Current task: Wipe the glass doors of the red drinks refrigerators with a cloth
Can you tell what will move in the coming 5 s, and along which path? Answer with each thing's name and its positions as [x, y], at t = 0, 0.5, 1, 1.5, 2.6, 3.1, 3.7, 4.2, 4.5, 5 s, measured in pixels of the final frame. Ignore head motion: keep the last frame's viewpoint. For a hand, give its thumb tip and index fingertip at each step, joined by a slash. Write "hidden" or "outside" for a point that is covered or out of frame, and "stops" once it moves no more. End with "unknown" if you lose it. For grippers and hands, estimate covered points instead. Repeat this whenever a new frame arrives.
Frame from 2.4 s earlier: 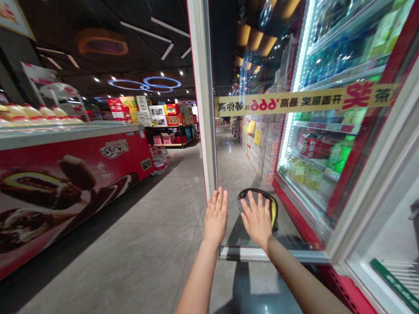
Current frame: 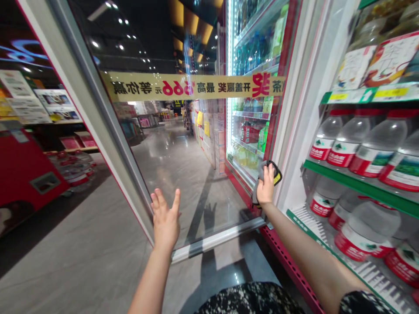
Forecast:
gray and yellow cloth: [268, 179] [266, 186] [256, 182] [231, 204] [226, 198] [220, 199] [210, 210] [199, 218] [187, 212] [192, 221]
red-framed glass refrigerator door: [190, 118] [191, 117] [193, 116] [198, 117] [206, 120] [210, 119] [213, 122] [213, 123] [213, 123] [209, 123]
left hand: [175, 210]/[179, 190] [175, 210]/[178, 191] [175, 210]/[178, 190] [175, 212]/[179, 190] [176, 214]/[179, 191] [175, 215]/[180, 190] [154, 242]/[152, 217] [152, 248]/[155, 218] stops
right hand: [261, 183]/[265, 167] [259, 188]/[266, 175] [249, 187]/[250, 174] [229, 210]/[220, 198] [220, 205]/[209, 197] [214, 210]/[201, 199] [204, 217]/[186, 211] [188, 227]/[172, 225] [179, 223]/[162, 216] [182, 233]/[167, 228]

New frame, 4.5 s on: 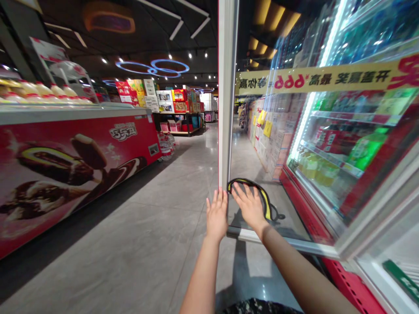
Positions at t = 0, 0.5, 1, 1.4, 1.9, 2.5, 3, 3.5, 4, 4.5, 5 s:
gray and yellow cloth: [252, 196] [252, 207] [271, 220] [283, 208] [303, 216] [312, 213] [342, 210] [343, 218] [311, 213] [296, 202] [281, 211]
red-framed glass refrigerator door: [308, 113] [304, 113] [306, 112] [306, 110] [298, 104] [293, 103] [291, 102] [290, 102] [295, 101] [301, 102] [309, 103]
left hand: [219, 213]/[226, 191] [220, 212]/[226, 191] [222, 213]/[226, 191] [234, 209]/[237, 189] [242, 213]/[254, 195] [245, 209]/[253, 192] [249, 206]/[252, 188] [249, 204]/[252, 186] [250, 205]/[253, 187] [250, 207]/[254, 188] [249, 208]/[255, 188]
right hand: [243, 203]/[231, 191] [241, 213]/[230, 203] [260, 220]/[250, 210] [273, 213]/[262, 200] [293, 223]/[287, 205] [299, 218]/[301, 199] [325, 215]/[335, 199] [325, 218]/[345, 208] [301, 219]/[304, 204] [280, 212]/[283, 198] [279, 217]/[268, 207]

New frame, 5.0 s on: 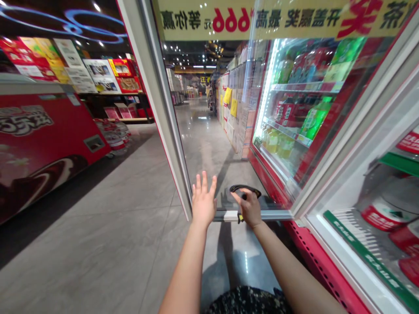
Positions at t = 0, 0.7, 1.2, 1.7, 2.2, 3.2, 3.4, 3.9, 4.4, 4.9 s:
gray and yellow cloth: [245, 194] [256, 187] [245, 192] [241, 193] [219, 193] [213, 199] [212, 208] [213, 212] [233, 212] [240, 204]
red-framed glass refrigerator door: [262, 70] [256, 68] [257, 69] [258, 71] [257, 73] [241, 90] [242, 91] [245, 92] [247, 86] [249, 85]
left hand: [212, 200]/[216, 177] [212, 200]/[215, 178] [211, 200]/[215, 178] [210, 197]/[215, 175] [189, 219]/[188, 200] [185, 228]/[192, 203] [185, 228]/[192, 204] [187, 226]/[191, 204] [187, 225]/[190, 204] [211, 223]/[219, 201]
right hand: [244, 201]/[232, 193] [265, 184]/[265, 180] [245, 198]/[240, 193] [236, 198]/[227, 192] [214, 199]/[206, 200] [206, 208]/[198, 205] [205, 215]/[196, 212] [206, 217]/[197, 216] [229, 213]/[220, 212] [235, 208]/[225, 206]

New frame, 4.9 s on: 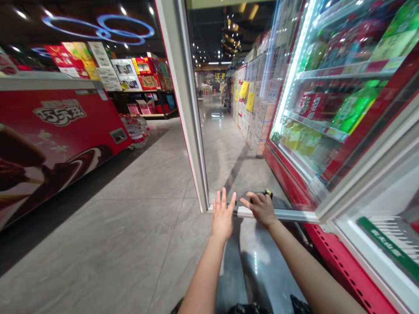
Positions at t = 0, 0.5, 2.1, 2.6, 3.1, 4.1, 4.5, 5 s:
gray and yellow cloth: [257, 199] [274, 199] hidden [304, 209] [268, 198] [241, 215] [251, 218] [242, 217]
red-framed glass refrigerator door: [275, 65] [270, 68] [267, 58] [261, 64] [272, 68] [264, 82] stops
left hand: [225, 215]/[234, 194] [228, 211]/[232, 192] [229, 206]/[230, 189] [227, 208]/[231, 190] [226, 210]/[233, 191] [203, 227]/[204, 204] [205, 224]/[204, 202] [207, 223]/[204, 202]
right hand: [250, 202]/[240, 200] [270, 203]/[261, 199] unknown

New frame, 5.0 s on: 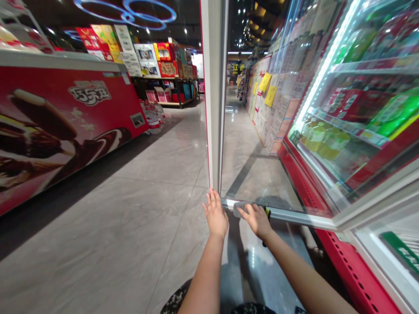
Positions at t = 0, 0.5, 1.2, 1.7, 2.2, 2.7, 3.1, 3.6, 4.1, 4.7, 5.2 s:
gray and yellow cloth: [251, 210] [228, 163] [228, 188] [228, 176] [222, 116] outside hidden hidden outside outside hidden
red-framed glass refrigerator door: [301, 65] [307, 62] [303, 74] [303, 64] outside hidden hidden hidden hidden hidden hidden
left hand: [217, 210]/[216, 190] [210, 216]/[217, 192] [201, 222]/[204, 199] [204, 216]/[207, 192] [204, 172]/[202, 140] [199, 99]/[195, 8] [197, 28]/outside unknown
right hand: [249, 216]/[238, 208] [224, 174]/[209, 167] [222, 193]/[211, 188] [223, 182]/[212, 178] [223, 123]/[200, 112] outside unknown

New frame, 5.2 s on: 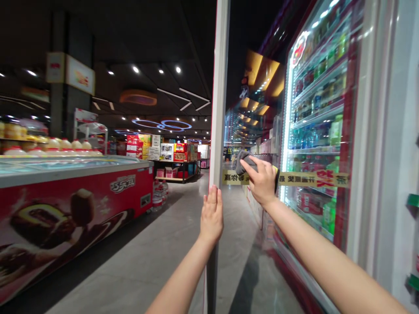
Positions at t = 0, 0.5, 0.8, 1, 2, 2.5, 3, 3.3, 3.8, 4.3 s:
gray and yellow cloth: [252, 167] [229, 143] [227, 126] [226, 101] outside outside hidden hidden hidden hidden
red-framed glass refrigerator door: [285, 170] [289, 166] [285, 164] [279, 143] outside outside hidden hidden hidden hidden
left hand: [214, 208]/[220, 192] [216, 198]/[221, 179] [218, 169]/[221, 147] [218, 149]/[219, 123] outside outside unknown
right hand: [249, 177]/[237, 165] [218, 152]/[207, 148] [217, 131]/[208, 128] [215, 108]/[207, 106] outside outside unknown

